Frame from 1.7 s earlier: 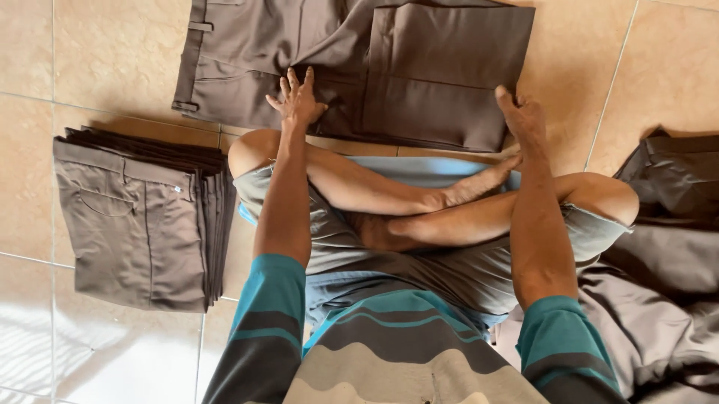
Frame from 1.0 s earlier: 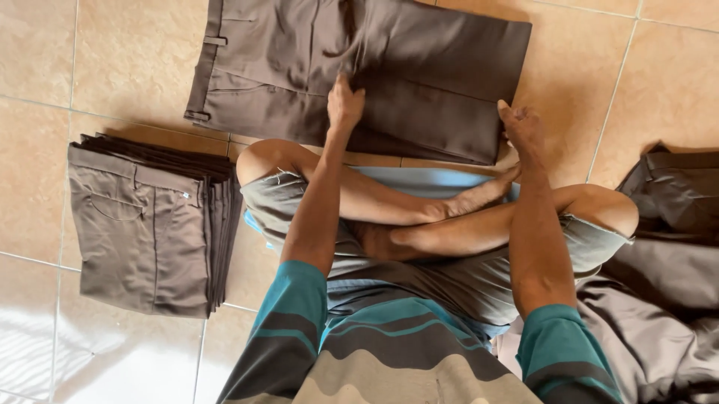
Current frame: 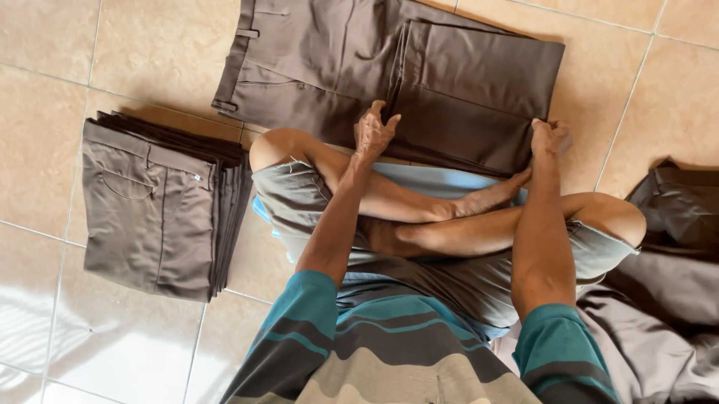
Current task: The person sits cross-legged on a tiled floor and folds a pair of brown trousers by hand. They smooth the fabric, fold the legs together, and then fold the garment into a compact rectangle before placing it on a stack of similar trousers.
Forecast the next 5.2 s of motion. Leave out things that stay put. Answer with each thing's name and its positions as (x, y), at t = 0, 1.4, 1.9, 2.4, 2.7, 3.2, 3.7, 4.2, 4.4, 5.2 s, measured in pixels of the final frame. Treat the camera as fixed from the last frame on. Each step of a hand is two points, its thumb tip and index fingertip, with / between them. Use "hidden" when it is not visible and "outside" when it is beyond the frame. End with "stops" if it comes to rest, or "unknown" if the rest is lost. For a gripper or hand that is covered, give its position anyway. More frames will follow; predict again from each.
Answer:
brown trousers: (388, 84) (403, 80) (415, 88) (415, 89) (417, 87) (454, 88) (375, 76) (403, 69) (428, 79) (422, 78)
left hand: (397, 117)/(384, 103) (418, 120)/(419, 86) (431, 113)/(415, 88) (413, 119)/(410, 116) (416, 114)/(412, 106) (452, 125)/(450, 116) (408, 145)/(423, 142) (437, 145)/(440, 149) (399, 121)/(393, 120) (353, 94)/(334, 97)
right hand: (537, 119)/(547, 123) (556, 107)/(565, 109) (579, 102)/(576, 130) (569, 107)/(574, 127) (562, 111)/(567, 125) (654, 64)/(663, 94) (374, 44)/(373, 45) (470, 111)/(487, 110) (497, 110)/(507, 120) (468, 109)/(486, 89)

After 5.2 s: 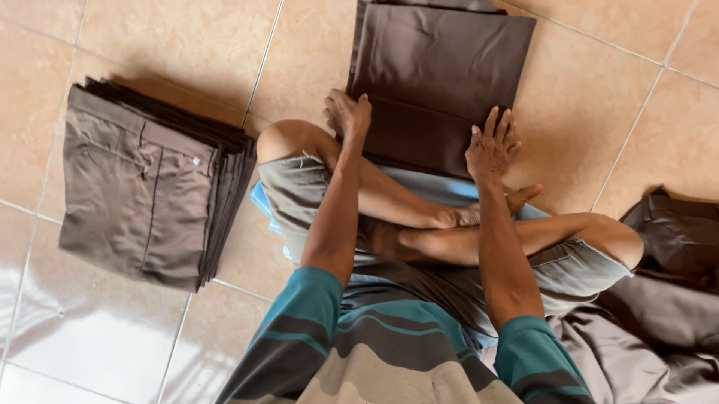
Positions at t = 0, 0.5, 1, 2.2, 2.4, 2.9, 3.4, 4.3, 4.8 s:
brown trousers: (436, 88) (443, 86) (398, 67) (464, 79) (472, 76) (460, 75) (480, 87) (476, 73) (476, 69)
left hand: (363, 94)/(343, 95) (386, 77)/(374, 58) (483, 57)/(508, 46) (408, 128)/(401, 125) (380, 80)/(360, 64) (389, 127)/(378, 119) (416, 142)/(402, 142) (391, 34)/(385, 40) (384, 43)/(373, 43)
right hand: (478, 124)/(497, 106) (492, 107)/(502, 103) unknown

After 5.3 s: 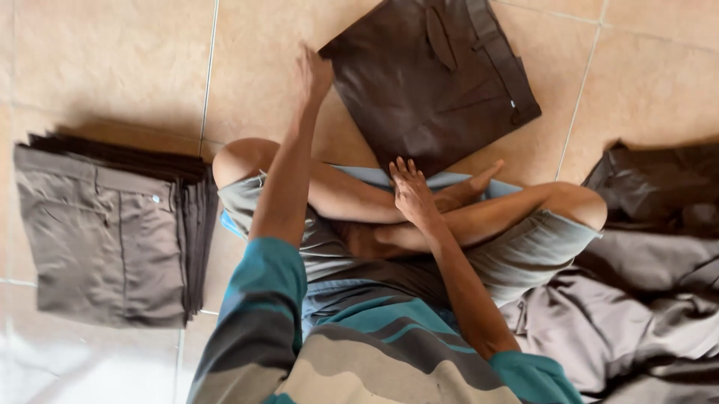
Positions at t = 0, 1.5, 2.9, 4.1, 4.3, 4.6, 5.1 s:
brown trousers: (429, 81) (400, 87) (399, 83) (416, 87) (412, 92) (412, 100) (416, 102)
left hand: (327, 70)/(313, 51) (406, 80)/(393, 54) (381, 117)/(374, 81) (360, 117)/(346, 85) (344, 106)/(328, 92) (336, 108)/(328, 103) (362, 124)/(361, 95)
right hand: (396, 182)/(391, 164) (419, 162)/(427, 176) (435, 147)/(446, 150) (451, 131)/(476, 110) (458, 130)/(494, 114) (471, 121)/(492, 118) (451, 126)/(476, 106)

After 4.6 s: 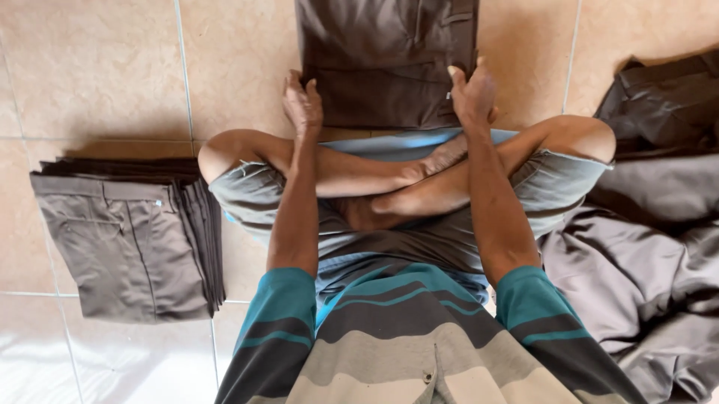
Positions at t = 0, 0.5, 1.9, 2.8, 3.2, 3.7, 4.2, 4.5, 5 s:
brown trousers: (388, 58) (391, 60) (392, 61) (393, 48) (350, 42) (128, 169) (66, 313) (133, 266) (143, 258)
left hand: (312, 83)/(303, 79) (342, 95)/(334, 64) (337, 81)/(322, 52) (322, 59)/(300, 42) (271, 67)/(264, 51) (52, 227)/(33, 225) (41, 390)/(37, 396) (146, 320)/(146, 320) (156, 305)/(153, 318)
right hand: (455, 69)/(478, 61) (432, 78)/(457, 51) (441, 65)/(468, 41) (453, 38)/(476, 22) outside (125, 60)/(97, 40) (17, 226)/(6, 216) (150, 203)/(119, 177) (153, 195)/(128, 167)

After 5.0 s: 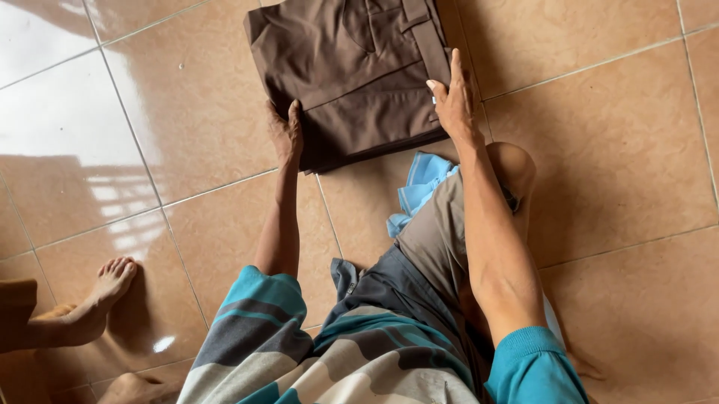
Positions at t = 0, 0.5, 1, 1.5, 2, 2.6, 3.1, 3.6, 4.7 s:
brown trousers: (351, 79) (390, 73) stops
brown trousers: hidden hidden outside outside outside outside outside outside (661, 247)
left hand: (293, 100)/(269, 96) (424, 89)/(402, 54) (700, 364)/outside outside outside outside outside (709, 263)/(715, 251) (630, 169)/(650, 149)
right hand: (432, 78)/(459, 47) (592, 127)/(639, 107) outside outside outside outside outside (705, 344)/outside (597, 253)/(592, 265)

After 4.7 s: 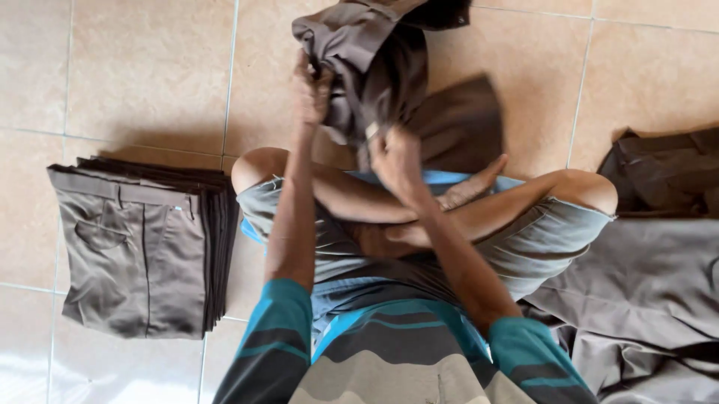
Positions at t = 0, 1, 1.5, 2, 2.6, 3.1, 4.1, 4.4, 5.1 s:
brown trousers: (388, 79) (379, 99) (396, 110) (386, 104) (383, 111) (383, 114) (344, 128) (334, 115) (346, 110)
left hand: (326, 69)/(314, 49) (375, 151)/(369, 123) (292, 136)/(301, 110) (420, 129)/(423, 106) (394, 134)/(387, 133) (392, 149)/(386, 138) (323, 95)/(327, 96) (255, 103)/(264, 101) (321, 98)/(313, 90)
right hand: (370, 135)/(384, 140) (416, 115)/(425, 110) (510, 117)/(528, 109) (428, 164)/(428, 158) (467, 120)/(475, 130) (462, 127)/(472, 117) (424, 134)/(415, 117) (435, 175)/(430, 126) (445, 160)/(420, 133)

